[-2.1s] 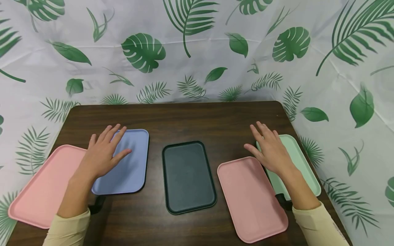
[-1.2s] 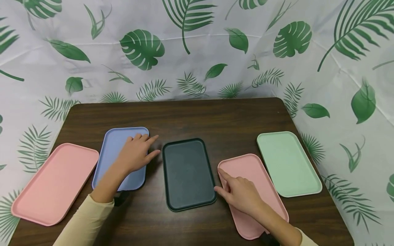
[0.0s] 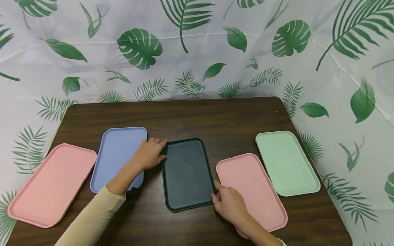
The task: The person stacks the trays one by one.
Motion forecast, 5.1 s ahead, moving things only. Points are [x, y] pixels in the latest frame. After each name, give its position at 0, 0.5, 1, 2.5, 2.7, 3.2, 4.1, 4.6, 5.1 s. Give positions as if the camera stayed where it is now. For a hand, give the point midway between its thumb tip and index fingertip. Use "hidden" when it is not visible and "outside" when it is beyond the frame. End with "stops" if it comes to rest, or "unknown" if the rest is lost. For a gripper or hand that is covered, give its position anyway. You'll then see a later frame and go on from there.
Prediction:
dark green tray: [188, 174] [185, 167] [183, 151] [182, 144] stops
left hand: [169, 149] [167, 140] [166, 127] [165, 121] [165, 121] [164, 121] [172, 122] [222, 156] [227, 165]
right hand: [214, 187] [212, 181] [208, 166] [205, 156] [205, 156] [204, 156] [239, 170] [285, 190] [291, 208]

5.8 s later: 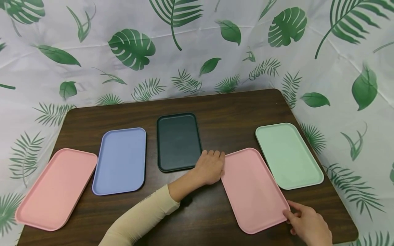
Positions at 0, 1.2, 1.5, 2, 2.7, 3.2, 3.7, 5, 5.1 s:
pink tray: [254, 190] [246, 178] [234, 168] [209, 156] [179, 145] [174, 140] [177, 139] stops
left hand: [226, 161] [219, 149] [207, 138] [183, 127] [159, 118] [158, 114] [160, 114] stops
right hand: [287, 206] [279, 195] [267, 185] [242, 174] [207, 165] [199, 160] [202, 158] stops

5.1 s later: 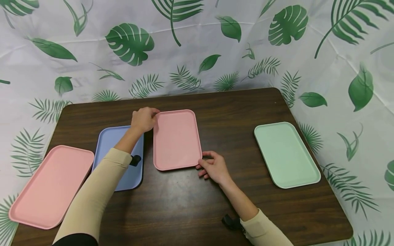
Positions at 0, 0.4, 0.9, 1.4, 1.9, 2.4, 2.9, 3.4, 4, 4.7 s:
pink tray: [177, 139] [178, 138] [185, 142] [187, 143] [185, 127] stops
left hand: [160, 113] [160, 113] [160, 115] [157, 115] [163, 113] [198, 119] [239, 136] [250, 131] [261, 134] [261, 135]
right hand: [201, 158] [201, 158] [203, 159] [204, 159] [215, 160] [252, 163] [303, 171] [327, 174] [322, 173] [322, 173]

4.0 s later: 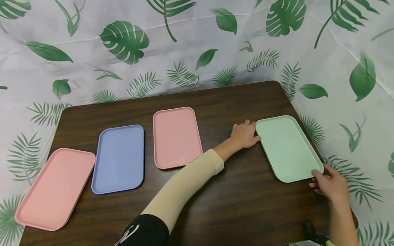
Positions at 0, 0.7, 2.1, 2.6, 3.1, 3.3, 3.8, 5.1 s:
mint green tray: [289, 148] [289, 148] [246, 131] [217, 131] [193, 135] [187, 136] [177, 135] [176, 135]
left hand: [260, 130] [261, 130] [219, 112] [190, 110] [170, 112] [165, 112] [158, 112] [157, 113]
right hand: [322, 167] [323, 167] [278, 150] [248, 149] [222, 154] [215, 156] [203, 157] [200, 155]

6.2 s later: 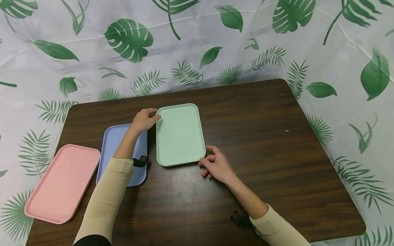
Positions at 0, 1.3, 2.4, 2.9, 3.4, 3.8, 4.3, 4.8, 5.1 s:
blue tray: [122, 156] [122, 156] [122, 156] [122, 156] [123, 155] [124, 155] [124, 152] [125, 148] [133, 143]
left hand: [161, 112] [115, 121] [111, 130] [112, 130] [111, 130] [108, 131] [102, 131] [102, 128] [108, 123]
right hand: [204, 152] [187, 156] [149, 175] [145, 174] [145, 174] [147, 174] [149, 171] [152, 166] [161, 161]

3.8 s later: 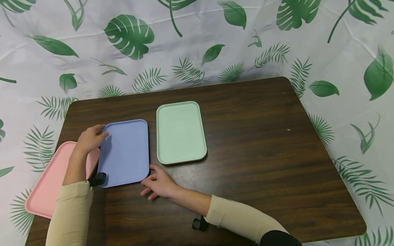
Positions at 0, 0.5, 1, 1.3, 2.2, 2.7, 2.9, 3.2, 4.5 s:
blue tray: [124, 153] [124, 150] [125, 146] [133, 142] [173, 130] [179, 130] stops
left hand: [108, 129] [103, 129] [102, 126] [108, 121] [149, 109] [157, 108] [158, 109] stops
right hand: [147, 173] [149, 170] [152, 165] [161, 160] [199, 149] [204, 149] stops

